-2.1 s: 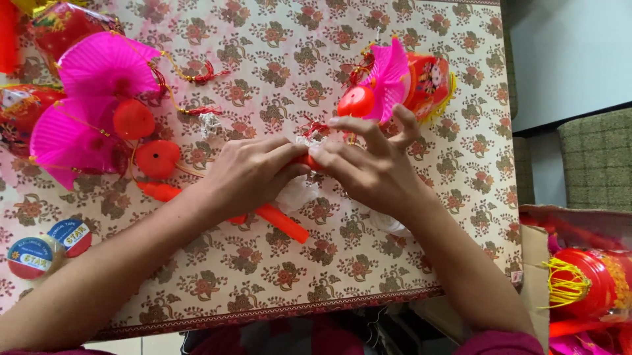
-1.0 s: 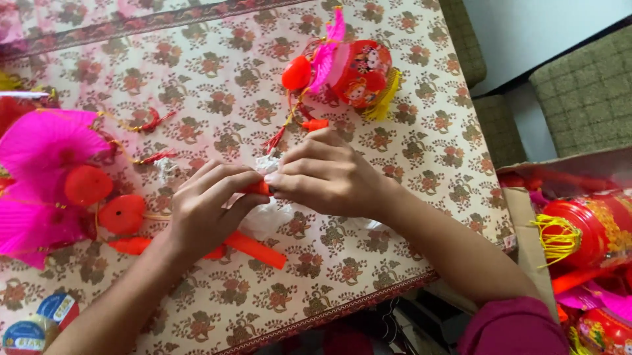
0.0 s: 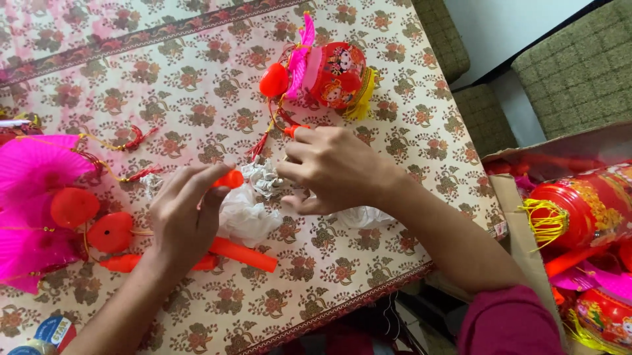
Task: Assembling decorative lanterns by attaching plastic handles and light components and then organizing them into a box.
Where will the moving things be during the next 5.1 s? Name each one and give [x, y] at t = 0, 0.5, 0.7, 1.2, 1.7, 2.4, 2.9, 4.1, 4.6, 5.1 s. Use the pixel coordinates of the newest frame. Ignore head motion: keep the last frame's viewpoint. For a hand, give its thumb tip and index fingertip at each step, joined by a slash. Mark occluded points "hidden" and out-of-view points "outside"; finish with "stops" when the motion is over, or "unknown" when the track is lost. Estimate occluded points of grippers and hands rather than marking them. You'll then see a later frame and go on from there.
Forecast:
orange plastic handle tube: [217, 183] [217, 190] [215, 164] [241, 183] [171, 151] [192, 197] [223, 184] [217, 190] stops
red lantern with pink fan: [329, 75] [329, 75] [329, 75] [329, 75] [329, 75] [329, 75] [324, 73] [310, 86] [309, 84] [304, 84]
small orange handle cap: [295, 131] [295, 131] [295, 131] [295, 131] [295, 131] [294, 132] [279, 135] [254, 168] [253, 170] [249, 175]
blue AA battery: hidden hidden hidden [281, 148] [295, 169] [300, 174] stops
left hand: [226, 182]/[227, 166] [253, 208]/[218, 184] [214, 205]/[140, 163] [239, 196]/[217, 195] [192, 170]/[144, 140] [195, 219]/[215, 190] [240, 190]/[240, 162] [240, 191]/[236, 173] [235, 188]/[234, 169] [236, 189]/[232, 168]
right hand: [284, 201]/[289, 173] [258, 192]/[259, 184] [267, 165]/[258, 157] [282, 137]/[277, 143] [300, 174]/[314, 172] [304, 132]/[298, 123] [279, 148]/[273, 131] [260, 169]/[248, 156] [267, 169]/[254, 167] [256, 176]/[248, 175]

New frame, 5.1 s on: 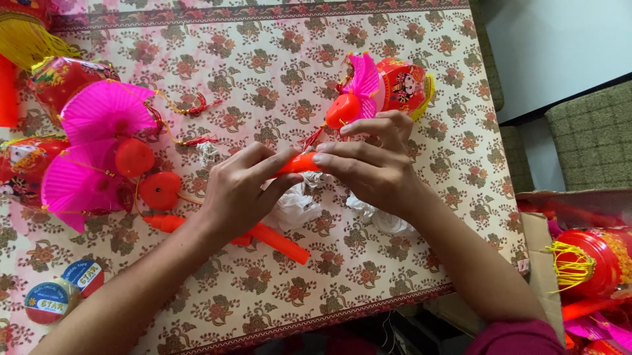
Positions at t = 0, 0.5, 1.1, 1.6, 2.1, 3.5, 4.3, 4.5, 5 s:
orange plastic handle tube: [280, 167] [282, 154] [284, 154] [288, 166] [287, 159] [286, 166] [282, 167] [281, 167] [273, 166]
red lantern with pink fan: [389, 87] [394, 85] [398, 85] [391, 90] [394, 86] [388, 86] [378, 89] stops
small orange handle cap: [318, 161] [337, 152] [336, 153] [337, 155] [335, 153] [332, 162] [327, 163] [329, 162] [337, 157]
left hand: [295, 172]/[295, 151] [282, 160]/[281, 135] [283, 154]/[283, 138] [278, 155]/[279, 184] [289, 160]/[288, 147] [286, 166]/[287, 159] [288, 165]/[286, 153] [287, 164]/[285, 153] [269, 143]/[257, 187]
right hand: [323, 163]/[316, 160] [329, 158]/[326, 142] [327, 157]/[327, 144] [334, 161]/[330, 168] [326, 165]/[327, 148] [332, 163]/[333, 160] [325, 167]/[324, 162] [329, 167]/[329, 159] [338, 159]/[333, 162]

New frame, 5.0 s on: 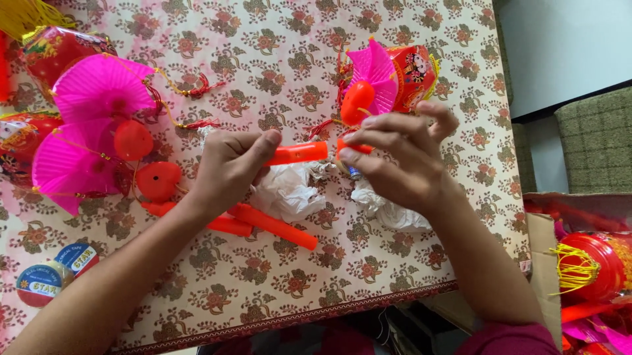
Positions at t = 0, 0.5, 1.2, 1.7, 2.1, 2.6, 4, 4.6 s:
orange plastic handle tube: [281, 155] [287, 158] [288, 158] [290, 158] [290, 159] [291, 163] [300, 179] [299, 181]
small orange handle cap: [351, 149] [337, 152] [337, 154] [336, 154] [338, 151] [334, 151] [337, 141] [339, 139]
left hand: [278, 131]/[263, 176] [285, 134]/[266, 176] [284, 136]/[269, 176] [290, 150]/[291, 158] [297, 155]/[297, 155] [307, 179]/[298, 163] [305, 181]/[310, 167] [302, 178]/[319, 174]
right hand: [350, 151]/[345, 154] [338, 152]/[335, 155] [333, 157]/[332, 156] [332, 162]/[332, 153] [331, 159]/[332, 150] [336, 151]/[330, 157] [329, 149]/[326, 135] [333, 149]/[328, 135]

